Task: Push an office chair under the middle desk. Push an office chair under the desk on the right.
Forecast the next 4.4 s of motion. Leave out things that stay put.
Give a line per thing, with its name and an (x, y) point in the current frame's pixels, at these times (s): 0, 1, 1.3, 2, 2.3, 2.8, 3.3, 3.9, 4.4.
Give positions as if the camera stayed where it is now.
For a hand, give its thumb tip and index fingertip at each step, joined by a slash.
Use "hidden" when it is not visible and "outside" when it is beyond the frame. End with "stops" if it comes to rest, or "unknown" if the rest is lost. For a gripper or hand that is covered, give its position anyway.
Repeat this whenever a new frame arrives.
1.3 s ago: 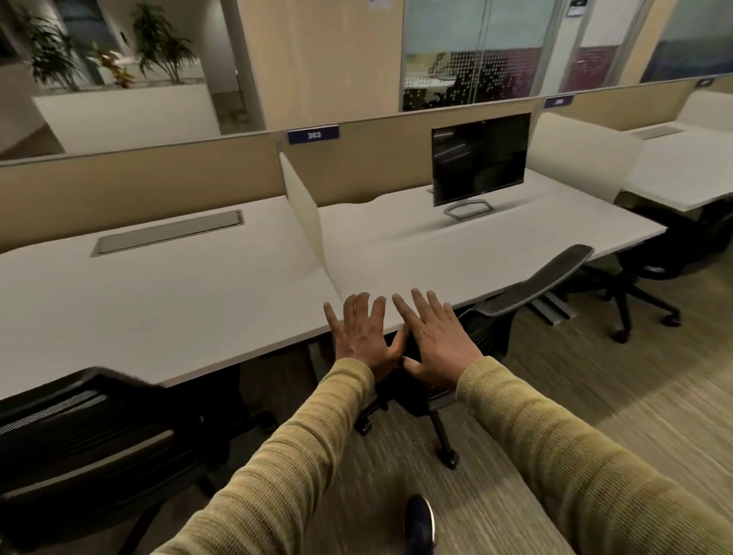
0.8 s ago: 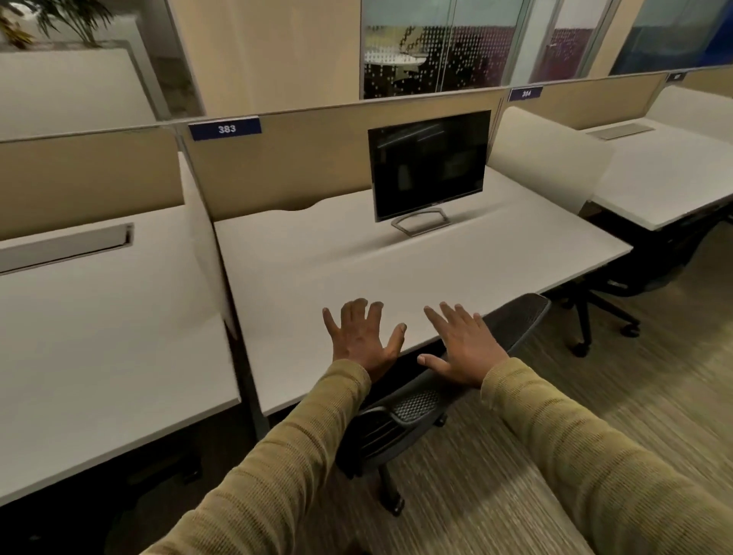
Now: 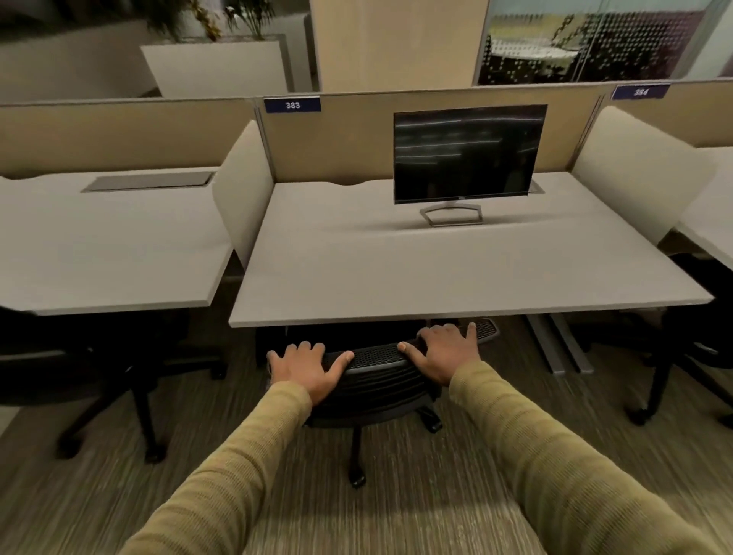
black mesh-back office chair: (372, 383) (464, 461) (498, 456) (504, 361) (500, 340) (516, 338) (386, 368) stops
black mesh-back office chair: (696, 324) (696, 324) (696, 324) (696, 324) (696, 324) (696, 324) (696, 324) (696, 324) outside
left hand: (349, 352)/(322, 356) (495, 500)/(426, 471) (544, 485)/(471, 459) (525, 335)/(470, 329) (514, 310)/(467, 306) (556, 299)/(509, 296) (731, 280)/(681, 274) outside outside
right hand: (401, 343)/(420, 339) (585, 510)/(586, 464) (615, 491)/(619, 431) (568, 368)/(579, 305) (559, 340)/(568, 282) (589, 319)/(581, 272) outside outside outside

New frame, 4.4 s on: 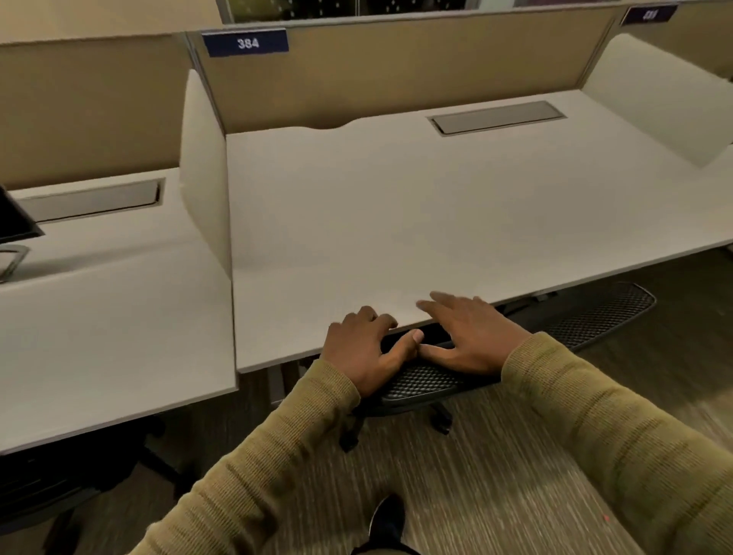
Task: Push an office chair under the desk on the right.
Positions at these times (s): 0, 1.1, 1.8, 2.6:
black mesh-back office chair: (470, 372) (681, 489) (706, 397) (692, 332)
left hand: (418, 333)/(397, 325) (610, 444)/(572, 468) (692, 347)/(655, 380) (632, 259)/(613, 285)
right hand: (411, 347)/(416, 300) outside/(687, 411) outside/(717, 320) outside/(711, 225)

